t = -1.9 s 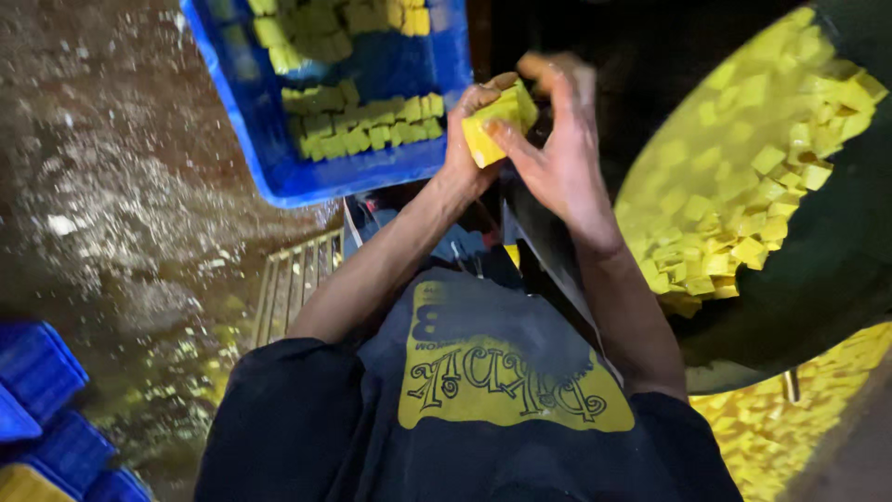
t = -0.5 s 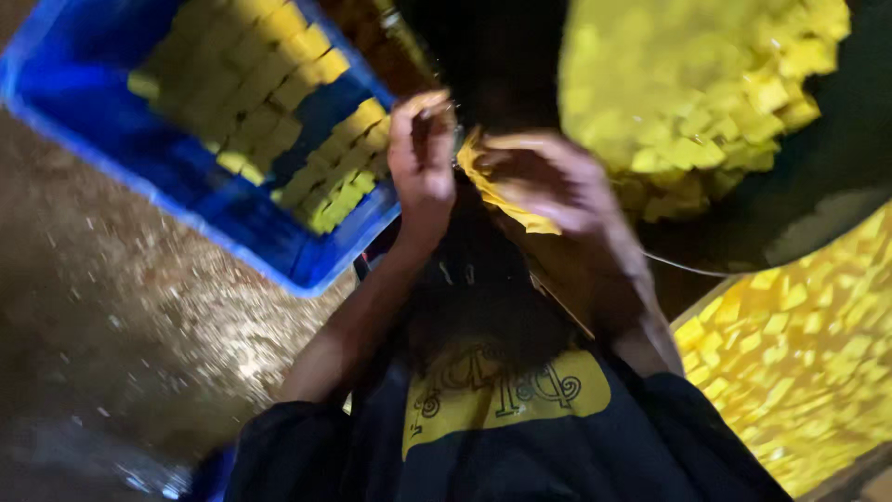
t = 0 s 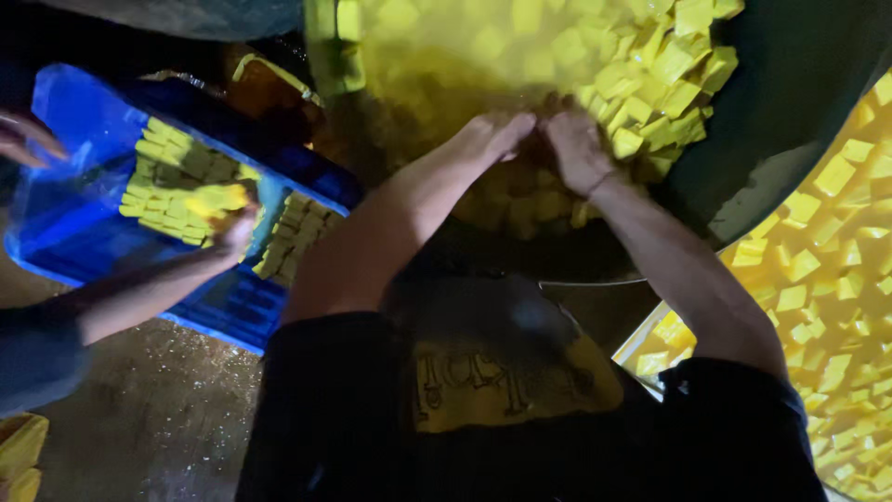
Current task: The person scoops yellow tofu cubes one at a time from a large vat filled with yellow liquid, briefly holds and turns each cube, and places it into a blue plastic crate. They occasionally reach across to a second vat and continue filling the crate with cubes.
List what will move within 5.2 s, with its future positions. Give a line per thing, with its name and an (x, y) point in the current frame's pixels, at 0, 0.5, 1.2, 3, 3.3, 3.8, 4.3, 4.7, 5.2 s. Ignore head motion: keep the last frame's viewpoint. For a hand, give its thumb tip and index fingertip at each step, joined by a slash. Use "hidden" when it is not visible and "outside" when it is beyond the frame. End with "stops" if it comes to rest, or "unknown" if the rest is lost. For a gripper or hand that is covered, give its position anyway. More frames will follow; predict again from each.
stack of yellow tofu cubes: hidden hidden (486, 4) (323, 4) (265, 80) (310, 167) (289, 226) (226, 249) hidden
left hand: (520, 121)/(535, 105) (482, 100)/(491, 86) (506, 10)/outside (250, 3)/outside (207, 73)/(215, 37) (292, 148)/(294, 107) (262, 214)/(298, 187) (272, 224)/(275, 231) (300, 241)/(288, 247)
right hand: (544, 140)/(547, 132) (561, 50)/(539, 47) outside (452, 62)/(452, 36) (454, 83)/(430, 28) (292, 191)/(277, 165) (279, 236)/(269, 222) (210, 259)/(218, 257) (249, 244)/(242, 237)

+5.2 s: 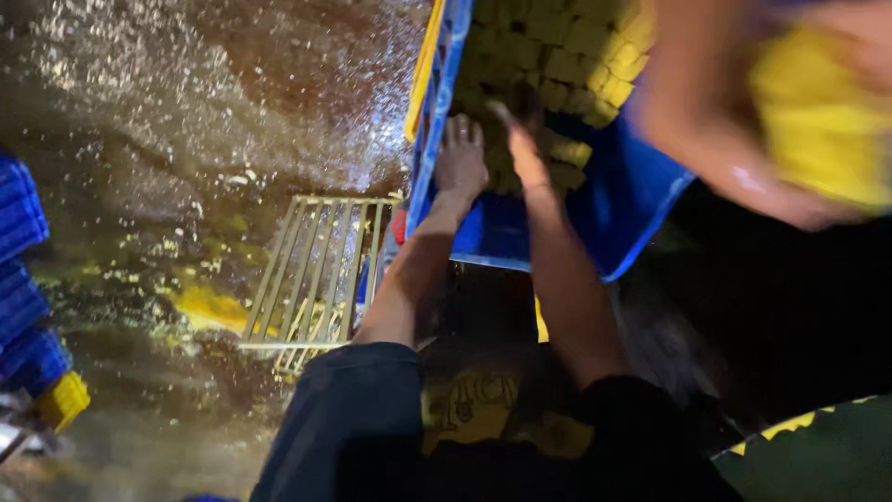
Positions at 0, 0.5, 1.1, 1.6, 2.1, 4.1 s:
left hand: (484, 137)/(465, 115) (567, 217)/(573, 190) (663, 327)/(669, 328) (672, 310)/(679, 305) (804, 332)/(800, 316) outside
right hand: (488, 93)/(490, 74) (590, 305)/(603, 282) (656, 349)/(673, 339) (713, 351)/(713, 338) (839, 292)/(844, 292) (784, 241)/(780, 241)

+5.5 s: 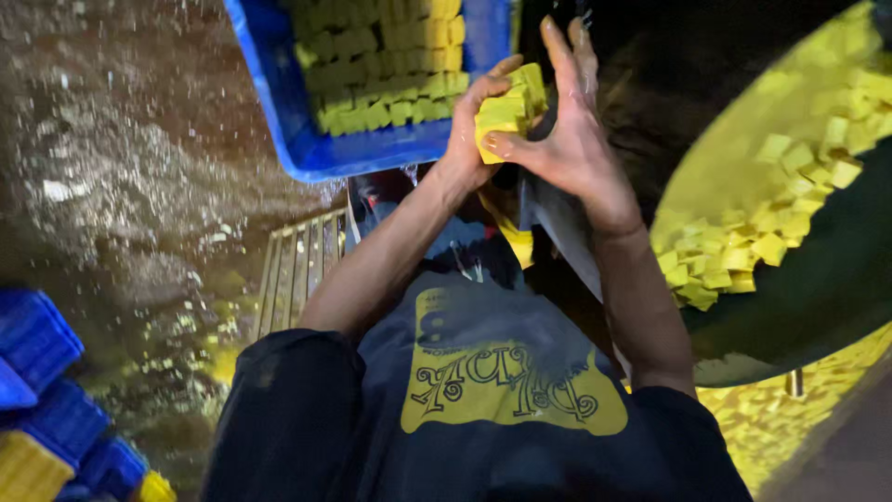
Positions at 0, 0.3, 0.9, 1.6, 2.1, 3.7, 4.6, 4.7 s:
stack of yellow tofu cubes: (509, 114) (440, 95) (432, 110) hidden hidden hidden hidden hidden
left hand: (501, 84)/(522, 60) (400, 51)/(447, 51) (426, 88)/(417, 88) (700, 180)/(733, 170) (611, 155)/(608, 148) (747, 88)/(766, 97) unknown
right hand: (494, 139)/(544, 39) (430, 82)/(416, 72) (422, 94)/(431, 82) (661, 207)/(678, 193) (641, 218)/(641, 206) (761, 157)/(759, 145) (608, 104)/(615, 105) (625, 102)/(628, 102)

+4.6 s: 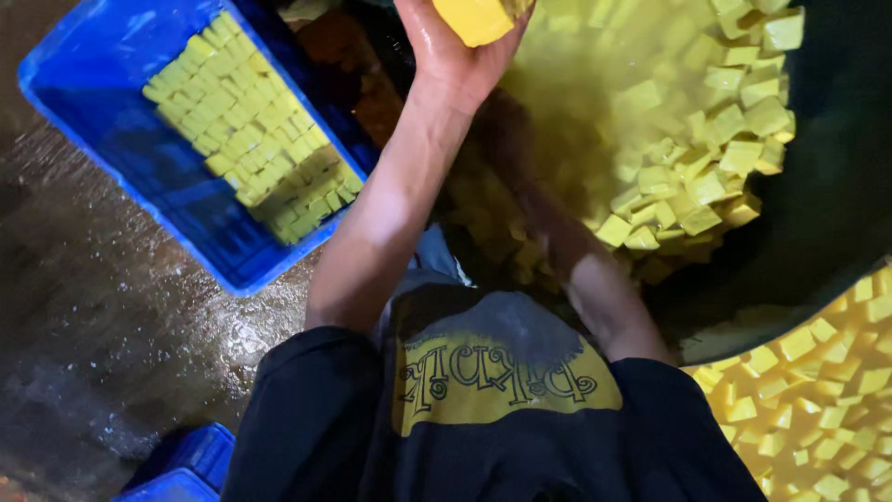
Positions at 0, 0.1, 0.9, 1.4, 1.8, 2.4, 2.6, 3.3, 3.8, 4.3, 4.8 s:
stack of yellow tofu cubes: hidden hidden (365, 142) (326, 206) (289, 185) (331, 216) (349, 194) hidden hidden hidden hidden
right hand: (478, 112)/(488, 108) (487, 104)/(494, 101) (342, 174)/(335, 128) (307, 203)/(306, 195) (268, 175)/(274, 181) (306, 241)/(329, 223) (332, 232)/(340, 219) (534, 217)/(546, 192) (553, 227)/(561, 220) (586, 37)/(601, 41) (623, 69)/(627, 51)

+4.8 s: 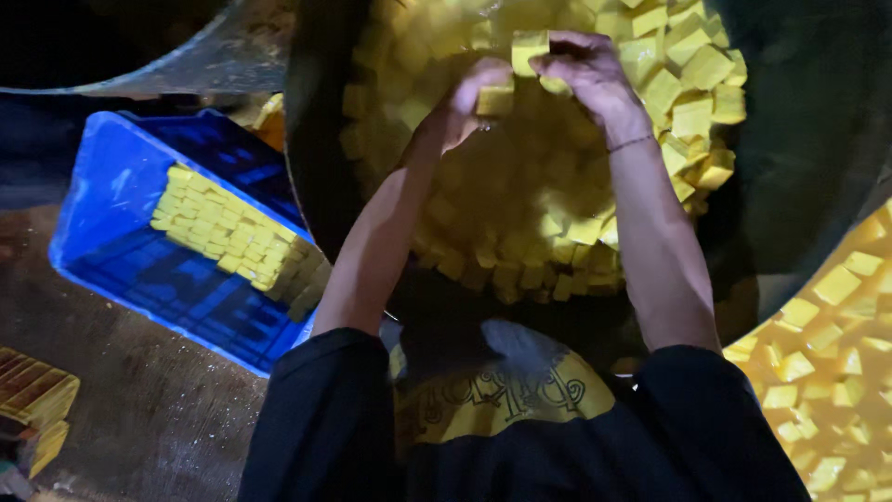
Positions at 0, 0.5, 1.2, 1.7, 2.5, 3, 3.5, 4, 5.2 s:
stack of yellow tofu cubes: (495, 98) (529, 88) (412, 32) (344, 94) (306, 256) (283, 247) (337, 231) hidden hidden
left hand: (510, 76)/(517, 68) (508, 36)/(535, 21) (357, 5)/outside (304, 76)/(314, 59) (311, 224)/(321, 192) (270, 247)/(297, 221) (328, 234)/(337, 230) (365, 167)/(349, 148) (468, 98)/(457, 72)
right hand: (534, 62)/(535, 39) (537, 67)/(547, 49) (462, 11)/(454, 8) (416, 105)/(412, 93) (269, 297)/(239, 253) (269, 259)/(284, 240) (309, 241)/(309, 220) (459, 265)/(463, 229) (540, 11)/(548, 19)

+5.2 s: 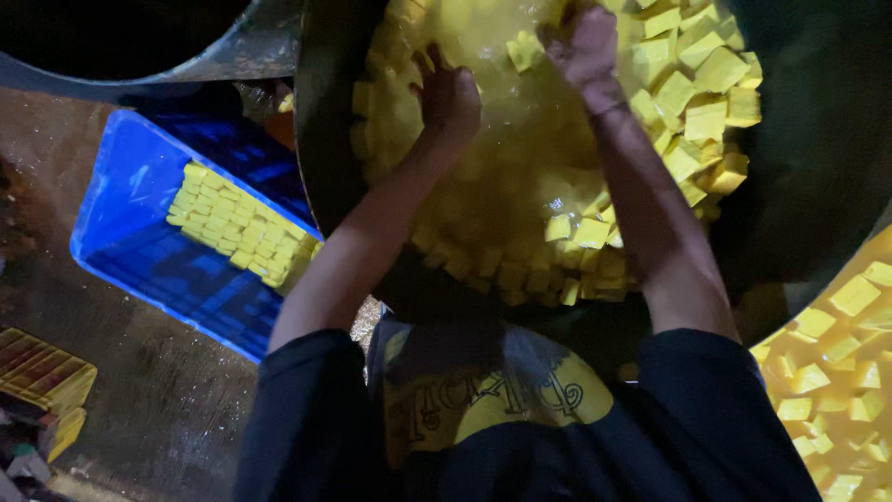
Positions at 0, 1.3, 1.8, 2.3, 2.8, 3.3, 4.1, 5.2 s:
stack of yellow tofu cubes: hidden (523, 74) (493, 63) (407, 32) (285, 128) (319, 209) (277, 287) hidden
left hand: (471, 102)/(460, 77) (493, 23)/(509, 1) (465, 23)/(497, 4) (364, 9)/outside (239, 119)/(245, 99) (294, 186)/(303, 140) (290, 297)/(301, 276) (537, 211)/(549, 188)
right hand: (542, 15)/(550, 23) (539, 87)/(545, 61) (496, 32)/(512, 3) outside (425, 88)/(427, 75) (314, 241)/(299, 212) (266, 302)/(281, 281) (557, 245)/(565, 214)

